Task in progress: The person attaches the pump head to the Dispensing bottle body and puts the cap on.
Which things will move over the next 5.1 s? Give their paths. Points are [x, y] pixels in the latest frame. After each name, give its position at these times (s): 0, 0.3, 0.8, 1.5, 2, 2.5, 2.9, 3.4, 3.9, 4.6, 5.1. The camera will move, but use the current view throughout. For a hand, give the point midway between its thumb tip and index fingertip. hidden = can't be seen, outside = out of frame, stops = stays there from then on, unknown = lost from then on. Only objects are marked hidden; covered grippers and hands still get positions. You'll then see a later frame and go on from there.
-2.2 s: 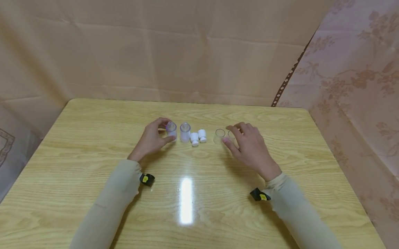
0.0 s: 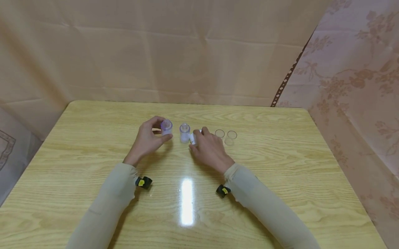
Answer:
clear bottle body: [167, 129] [167, 129] [167, 128] [167, 127] [169, 128] [173, 129] [176, 130] [178, 130] [176, 131] [181, 132] [186, 137]
white pump head: [192, 139] [192, 139] [194, 142] [196, 145] [206, 138] [214, 132] [218, 130] [220, 128] [219, 129] [220, 129] [215, 129]
white pump head: [201, 131] [201, 132] [205, 132] [210, 133] [210, 135] stops
left hand: [171, 129] [171, 129] [171, 128] [171, 127] [173, 128] [177, 129] [181, 129] [182, 130] [181, 130] [185, 133] [191, 138]
right hand: [193, 140] [193, 140] [195, 142] [199, 146] [205, 139] [212, 131] [216, 130] [218, 129] [216, 129] [216, 130] [212, 130]

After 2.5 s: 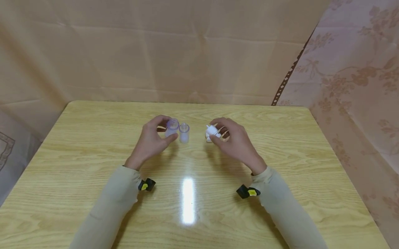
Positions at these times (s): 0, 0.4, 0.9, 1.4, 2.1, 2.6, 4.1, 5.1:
clear bottle body: [171, 129] [175, 129] [177, 129] [175, 130] [180, 131] [185, 136] [191, 140] [192, 141]
white pump head: [213, 131] [217, 129] [220, 128] [219, 129] [219, 129] [215, 129] [211, 134] [208, 137]
left hand: [176, 129] [180, 129] [181, 129] [180, 129] [184, 133] [190, 138] [195, 141] [197, 142]
right hand: [211, 131] [215, 129] [217, 128] [215, 128] [216, 129] [211, 129] [210, 134] [206, 139]

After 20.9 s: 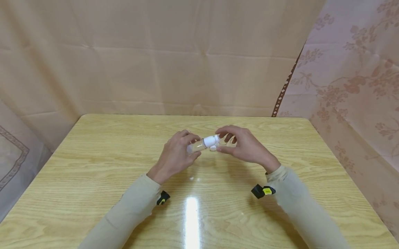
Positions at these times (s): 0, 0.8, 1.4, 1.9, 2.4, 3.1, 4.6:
clear plastic cap: hidden [222, 144] [222, 143] [222, 143] [221, 142] [227, 139] [224, 136]
right hand: [216, 142] [222, 142] [220, 142] [219, 145] [220, 144] [223, 137] [227, 137]

